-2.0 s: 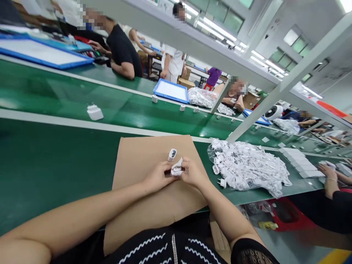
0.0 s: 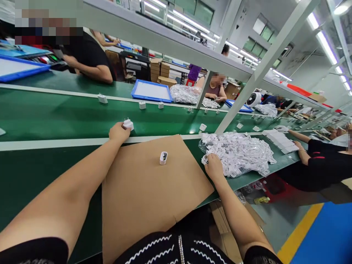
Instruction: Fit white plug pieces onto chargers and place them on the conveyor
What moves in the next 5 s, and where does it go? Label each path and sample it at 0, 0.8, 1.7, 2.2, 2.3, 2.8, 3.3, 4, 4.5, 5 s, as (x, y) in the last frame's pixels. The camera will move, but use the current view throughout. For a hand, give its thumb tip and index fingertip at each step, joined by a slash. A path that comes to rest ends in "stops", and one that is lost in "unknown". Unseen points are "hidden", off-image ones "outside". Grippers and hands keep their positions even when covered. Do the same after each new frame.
white charger body: (128, 125) (101, 134) (101, 134) (101, 134) (101, 134) (101, 134) (101, 134) hidden hidden hidden
white charger body: (163, 158) (165, 157) (165, 161) (165, 161) (166, 161) (161, 162) (159, 163) (146, 135) (132, 134) (112, 132)
white charger body: (202, 127) (202, 127) (202, 127) (202, 127) (202, 127) (202, 127) (202, 127) (202, 127) (202, 127) (137, 127)
white plug piece: (127, 122) (95, 127) (95, 127) (95, 127) (95, 127) (95, 127) (95, 127) hidden hidden hidden
white plug piece: (205, 159) (182, 161) (175, 160) (174, 158) (173, 155) (146, 161) (148, 162) (150, 133) (133, 131) (110, 129)
white plug piece: hidden hidden hidden hidden hidden hidden hidden (210, 176) (201, 168) (186, 171)
left hand: (132, 127)/(123, 124) (165, 161)/(164, 153) (168, 165)/(167, 160) (168, 165)/(168, 161) (169, 166)/(168, 162) (172, 166)/(167, 164) (171, 165)/(166, 165) (149, 136)/(140, 141) unknown
right hand: (209, 163)/(206, 160) (169, 167)/(168, 154) (181, 158)/(179, 161) (178, 161)/(175, 154) (178, 156)/(175, 151) (172, 159)/(166, 157) (174, 160)/(165, 159) (211, 180)/(208, 172) (200, 171)/(196, 167) (184, 176)/(182, 171)

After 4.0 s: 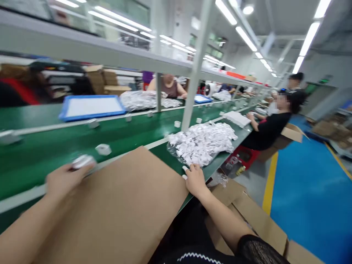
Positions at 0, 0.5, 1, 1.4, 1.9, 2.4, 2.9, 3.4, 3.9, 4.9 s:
white charger body: (83, 163) (52, 170) (1, 183) outside outside outside outside outside outside hidden
white charger body: (103, 150) (103, 150) (100, 154) (128, 183) (123, 182) (121, 183) (118, 184) (121, 182) (129, 181) (133, 182)
white plug piece: (80, 160) (44, 168) outside outside outside outside outside outside hidden hidden
white plug piece: (186, 173) (173, 169) (159, 179) (145, 162) (137, 172) (128, 178) (127, 177) (128, 176) (131, 178) (132, 179)
right hand: (188, 176)/(184, 170) (172, 173)/(167, 171) (158, 185)/(154, 182) (146, 163)/(145, 156) (134, 170)/(135, 160) (133, 177)/(126, 176) (138, 174)/(124, 176) (139, 174)/(132, 180) (156, 165)/(160, 151) (187, 142)/(193, 138)

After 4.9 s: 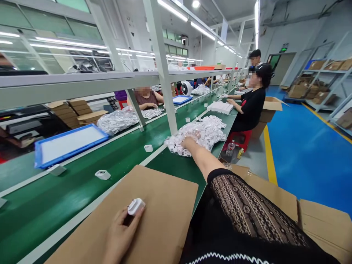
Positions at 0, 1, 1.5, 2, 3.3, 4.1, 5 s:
white charger body: (136, 207) (114, 221) outside outside stops
white charger body: (102, 175) (102, 175) (102, 175) (44, 205) hidden (111, 216) (111, 216)
white charger body: (149, 148) (149, 148) (149, 148) (149, 148) (128, 205) (133, 205) (133, 204)
white plug piece: (134, 204) (134, 201) (19, 226) outside outside outside hidden
white plug piece: hidden (160, 156) (148, 174) (149, 172) (144, 188) (134, 200) (133, 200)
left hand: (143, 208)/(139, 209) (140, 207)/(138, 200) (41, 224)/(29, 230) (61, 202)/(47, 199) (143, 202)/(127, 203) (145, 200)/(142, 201) (146, 201)/(142, 204)
right hand: (179, 145)/(183, 140) (164, 163)/(164, 157) (156, 173)/(148, 171) (157, 172)/(150, 172) (145, 189)/(141, 184) (147, 193)/(138, 199) (147, 193)/(141, 198)

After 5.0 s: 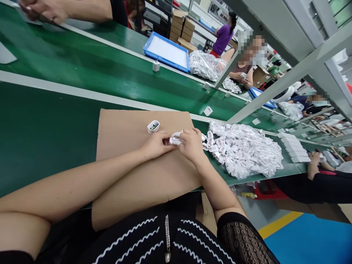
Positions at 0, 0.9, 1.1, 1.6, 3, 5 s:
white charger body: (153, 127) (153, 127) (153, 127) (153, 127) (168, 142) (52, 66)
white charger body: (174, 140) (186, 149) (186, 147) (164, 119) outside outside
white plug piece: (177, 138) (179, 141) (180, 140) (157, 113) (109, 79) hidden
white plug piece: hidden hidden hidden (214, 142) (176, 138) (16, 51)
left hand: (178, 146)/(172, 145) (174, 146)/(175, 143) (174, 146)/(173, 143) (160, 121)/(155, 111) (172, 146)/(169, 142) unknown
right hand: (182, 143)/(176, 141) (180, 145)/(178, 138) (180, 145)/(178, 139) (202, 140)/(198, 134) (177, 137)/(175, 133) (194, 149)/(197, 140)

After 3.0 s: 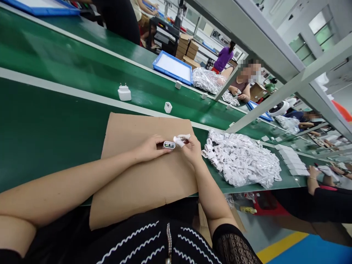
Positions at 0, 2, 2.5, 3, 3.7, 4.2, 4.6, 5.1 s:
white charger body: (169, 145) (84, 76) stops
white charger body: (168, 107) hidden hidden (175, 153) (156, 143) (150, 143) (149, 144) (161, 138)
white plug piece: (178, 140) (70, 67) stops
white plug piece: hidden (198, 149) (176, 144) (182, 145) (169, 141) (161, 144) (162, 144) (161, 135)
right hand: (178, 142)/(176, 138) (193, 154)/(196, 146) (169, 149)/(177, 150) (180, 147)/(181, 150) (170, 141)/(170, 139) (170, 147)/(161, 142) (171, 148)/(163, 147) (179, 146)/(184, 132)

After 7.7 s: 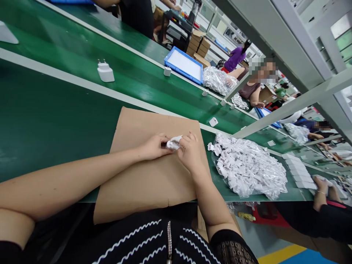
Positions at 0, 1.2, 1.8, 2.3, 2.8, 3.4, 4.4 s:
white charger body: (172, 144) (172, 147) (171, 143) (158, 116) (146, 91) stops
white charger body: (213, 122) (213, 122) (213, 122) (213, 122) (213, 122) (186, 142) (175, 143)
white plug piece: (175, 142) (172, 143) (171, 140) (157, 112) (145, 86) stops
white plug piece: hidden (215, 150) (215, 150) (215, 141) (197, 143) (192, 139) (177, 142)
right hand: (181, 148)/(172, 145) (175, 149)/(175, 147) (179, 147)/(182, 135) (206, 147)/(206, 140) (190, 146)/(193, 138) (188, 140)/(189, 132) (180, 143)/(176, 141)

